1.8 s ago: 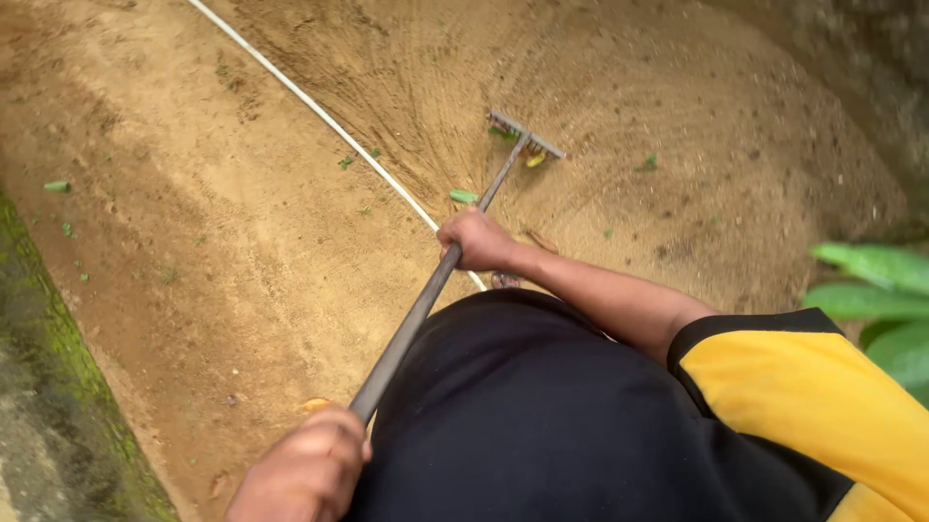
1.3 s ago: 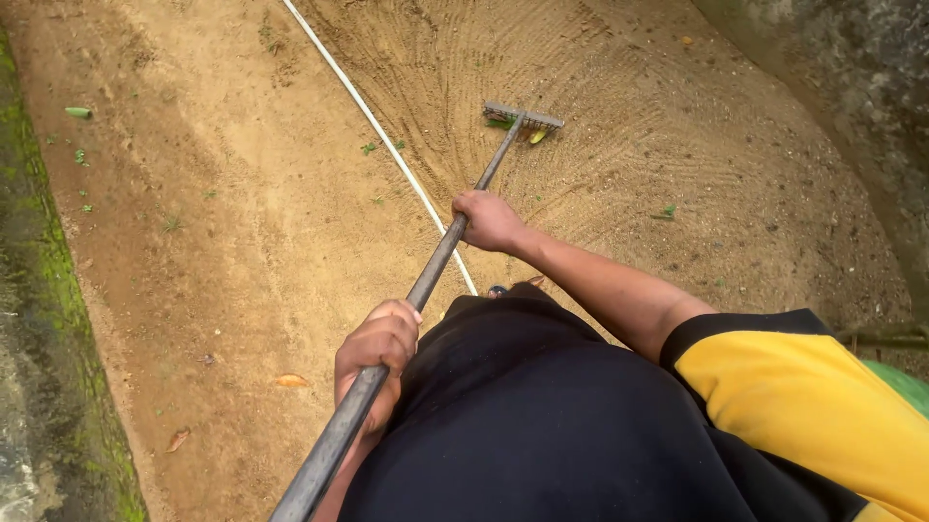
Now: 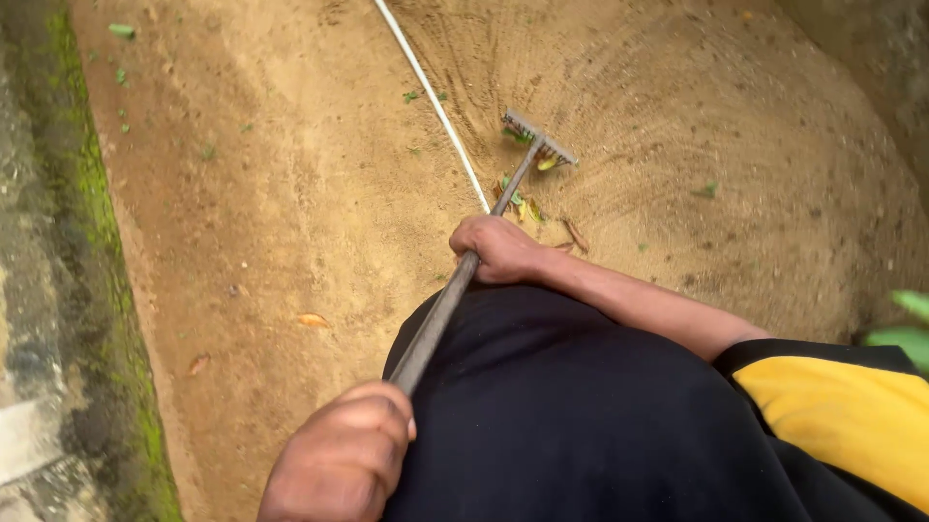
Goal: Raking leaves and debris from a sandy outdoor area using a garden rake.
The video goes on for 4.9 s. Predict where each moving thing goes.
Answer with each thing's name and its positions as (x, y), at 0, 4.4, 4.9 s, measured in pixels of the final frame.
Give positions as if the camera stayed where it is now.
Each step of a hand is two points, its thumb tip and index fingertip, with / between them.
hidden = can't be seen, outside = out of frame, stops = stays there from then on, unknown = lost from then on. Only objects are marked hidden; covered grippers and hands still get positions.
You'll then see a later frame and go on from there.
long-handled garden rake: (462, 276) (83, 86) outside
right hand: (473, 259)/(477, 262) (85, 85)/(100, 69) outside

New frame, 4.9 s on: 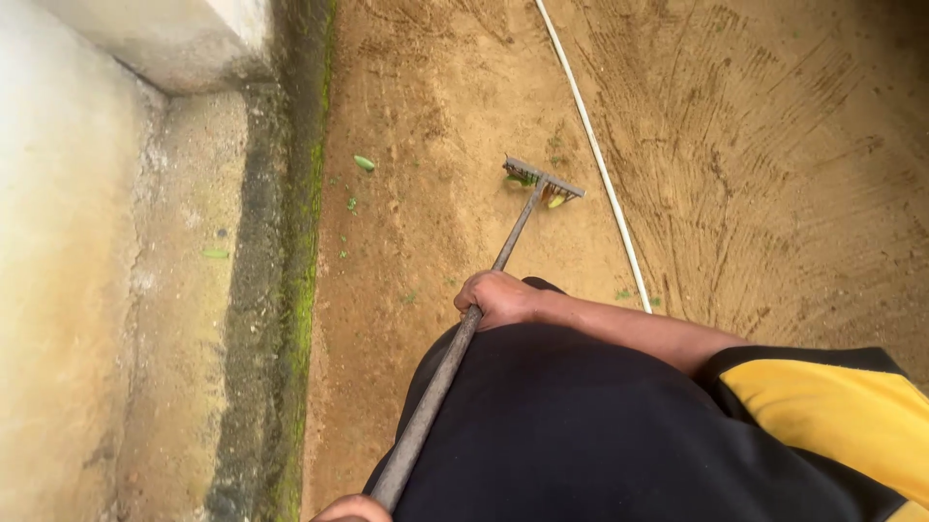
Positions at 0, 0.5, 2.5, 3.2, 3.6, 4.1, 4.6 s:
long-handled garden rake: (466, 328) (475, 190) (439, 57) outside (444, 34) (410, 181) (400, 92)
right hand: (464, 325)/(482, 314) (480, 194)/(486, 193) (448, 87)/(453, 95) (470, 51)/(477, 55) (440, 88)/(454, 88) (425, 176)/(424, 165) (414, 109)/(415, 104)

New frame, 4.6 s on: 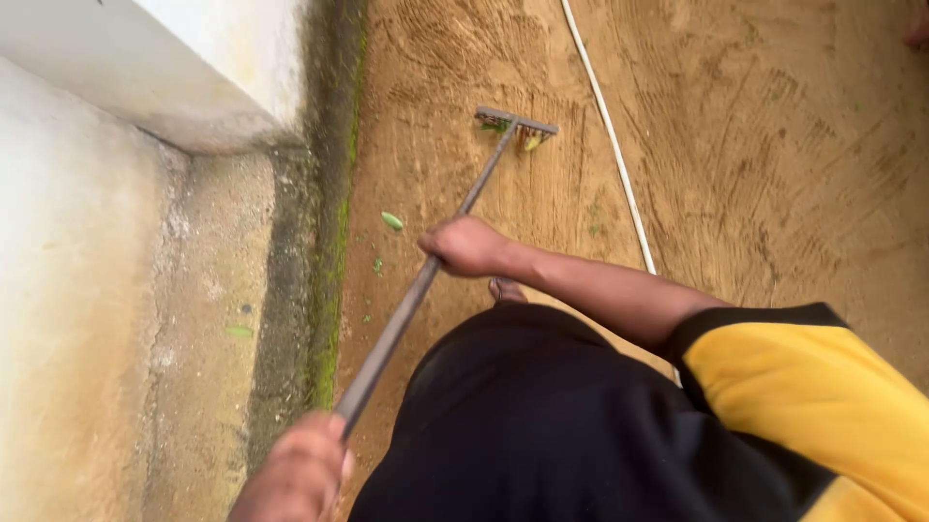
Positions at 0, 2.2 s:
long-handled garden rake: (427, 276) (354, 203)
left hand: (326, 466)/(337, 471) (300, 373)/(315, 399)
right hand: (438, 256)/(440, 252) (373, 211)/(375, 212)

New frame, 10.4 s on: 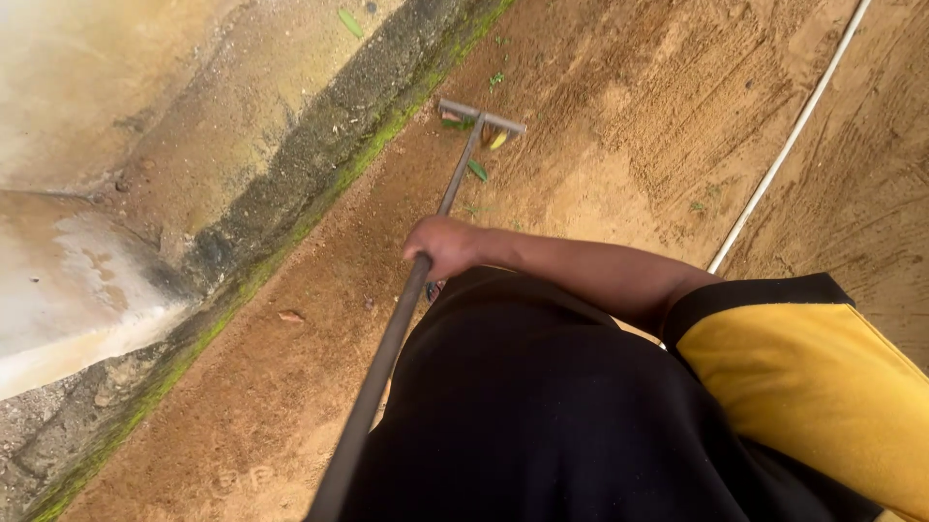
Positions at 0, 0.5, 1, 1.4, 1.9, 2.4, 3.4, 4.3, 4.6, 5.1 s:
long-handled garden rake: (415, 280) (415, 324) (526, 159) (546, 58) (474, 147) (336, 249) (370, 86) (293, 127) (365, 10) outside
oval green leaf: (478, 170) (514, 195) (489, 190) (476, 186) stops
right hand: (431, 276)/(433, 266) (421, 336)/(430, 320) (506, 176)/(522, 176) (504, 106)/(526, 107) (467, 186)/(478, 178) (387, 267)/(390, 263) (397, 129)/(391, 124) (347, 186)/(348, 184) (390, 75)/(404, 83) (475, 57)/(476, 54)

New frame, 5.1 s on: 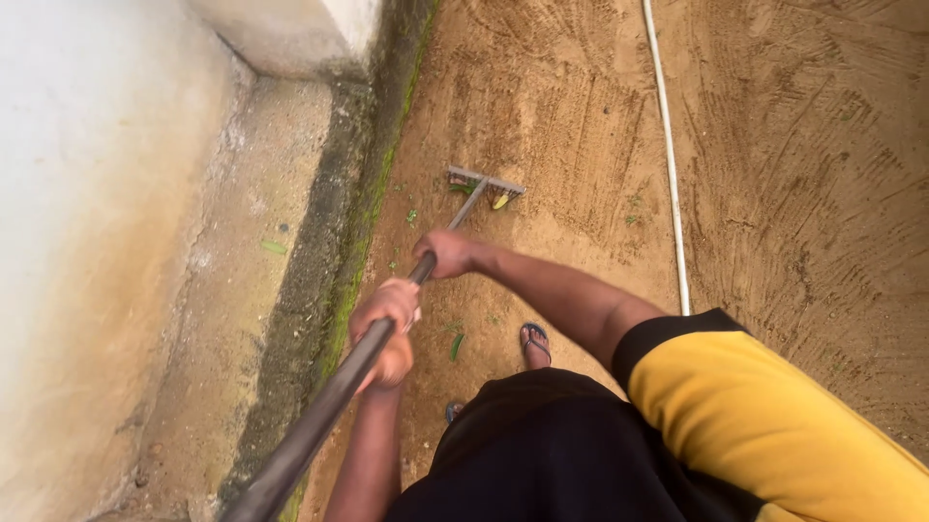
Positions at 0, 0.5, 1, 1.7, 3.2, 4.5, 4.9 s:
long-handled garden rake: (422, 268) (417, 334) (427, 428) (545, 246) (473, 443) outside outside
oval green leaf: (457, 345) (457, 345) (457, 345) (457, 345) (457, 345) (457, 345) (445, 367)
left hand: (350, 389)/(401, 332) (357, 461)/(387, 429) outside (512, 338)/(540, 304) outside outside outside
right hand: (428, 279)/(428, 275) (411, 340)/(428, 338) (423, 422)/(430, 418) (522, 251)/(527, 251) (468, 418)/(473, 419) (476, 514)/(485, 517) outside

